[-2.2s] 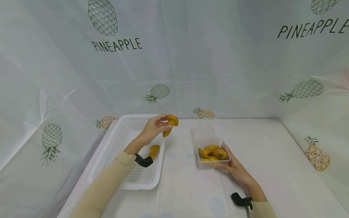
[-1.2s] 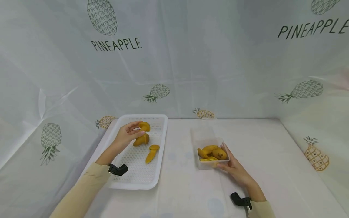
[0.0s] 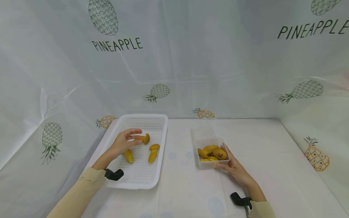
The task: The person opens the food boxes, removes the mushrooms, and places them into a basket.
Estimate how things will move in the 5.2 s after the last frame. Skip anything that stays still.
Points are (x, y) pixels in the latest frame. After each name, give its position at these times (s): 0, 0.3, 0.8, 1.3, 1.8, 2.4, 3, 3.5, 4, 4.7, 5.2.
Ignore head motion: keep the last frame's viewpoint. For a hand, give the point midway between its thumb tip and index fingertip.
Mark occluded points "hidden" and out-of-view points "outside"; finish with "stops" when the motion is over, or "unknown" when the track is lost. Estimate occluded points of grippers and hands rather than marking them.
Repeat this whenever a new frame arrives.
yellow mushroom with dark-spotted cap: (219, 154) (219, 154) (219, 154) (219, 154) (219, 154) (219, 154) (220, 154) (221, 153) (222, 150) (217, 144) (208, 137)
left hand: (141, 137) (147, 134) (168, 129) (198, 133) (220, 145) (226, 155) (225, 156) (225, 154) (227, 150) (222, 140) (210, 134)

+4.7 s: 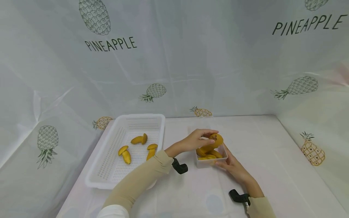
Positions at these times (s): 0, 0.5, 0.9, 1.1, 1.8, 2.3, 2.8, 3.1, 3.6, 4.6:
yellow mushroom with dark-spotted cap: (214, 142) (205, 136) (193, 132) (186, 130) (161, 125) (145, 133) (137, 143) (136, 145) (134, 149) (134, 149)
left hand: (218, 138) (207, 133) (194, 128) (187, 126) (160, 121) (143, 130) (136, 139) (136, 142) (136, 142) (159, 132)

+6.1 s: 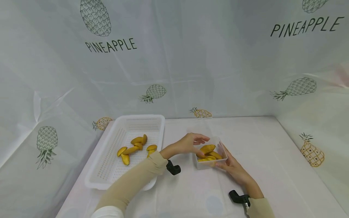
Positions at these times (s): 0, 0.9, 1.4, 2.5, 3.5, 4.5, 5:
yellow mushroom: (206, 150) (207, 150) (208, 152) (209, 152) (207, 142) (174, 133) (154, 135)
left hand: (209, 149) (215, 148) (216, 153) (215, 156) (215, 138) (180, 127) (159, 129)

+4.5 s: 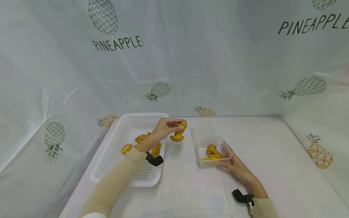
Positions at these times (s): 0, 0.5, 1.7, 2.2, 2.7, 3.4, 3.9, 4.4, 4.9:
yellow mushroom: (179, 131) (158, 133) (142, 151) (148, 156) stops
left hand: (184, 125) (164, 127) (147, 147) (146, 147) (150, 141) (180, 132) (206, 142) (218, 150) (221, 155)

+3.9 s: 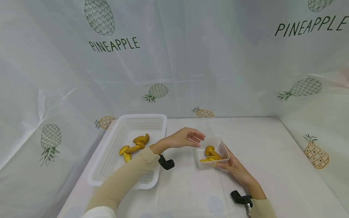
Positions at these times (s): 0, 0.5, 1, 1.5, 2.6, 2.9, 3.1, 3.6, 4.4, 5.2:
left hand: (204, 144) (216, 152) (219, 156) (218, 160) (219, 161) (219, 161) (220, 160) (220, 155) stops

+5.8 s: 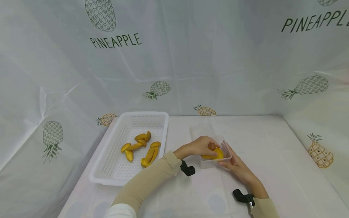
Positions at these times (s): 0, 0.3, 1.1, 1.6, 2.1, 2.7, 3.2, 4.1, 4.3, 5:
yellow mushroom: (214, 154) (214, 154) (214, 153) (211, 144) (192, 133) (169, 126) (151, 132) (139, 147) (139, 149) (138, 154)
left hand: (221, 154) (221, 154) (221, 153) (218, 142) (198, 131) (173, 123) (153, 127) (141, 144) (141, 146) (145, 137)

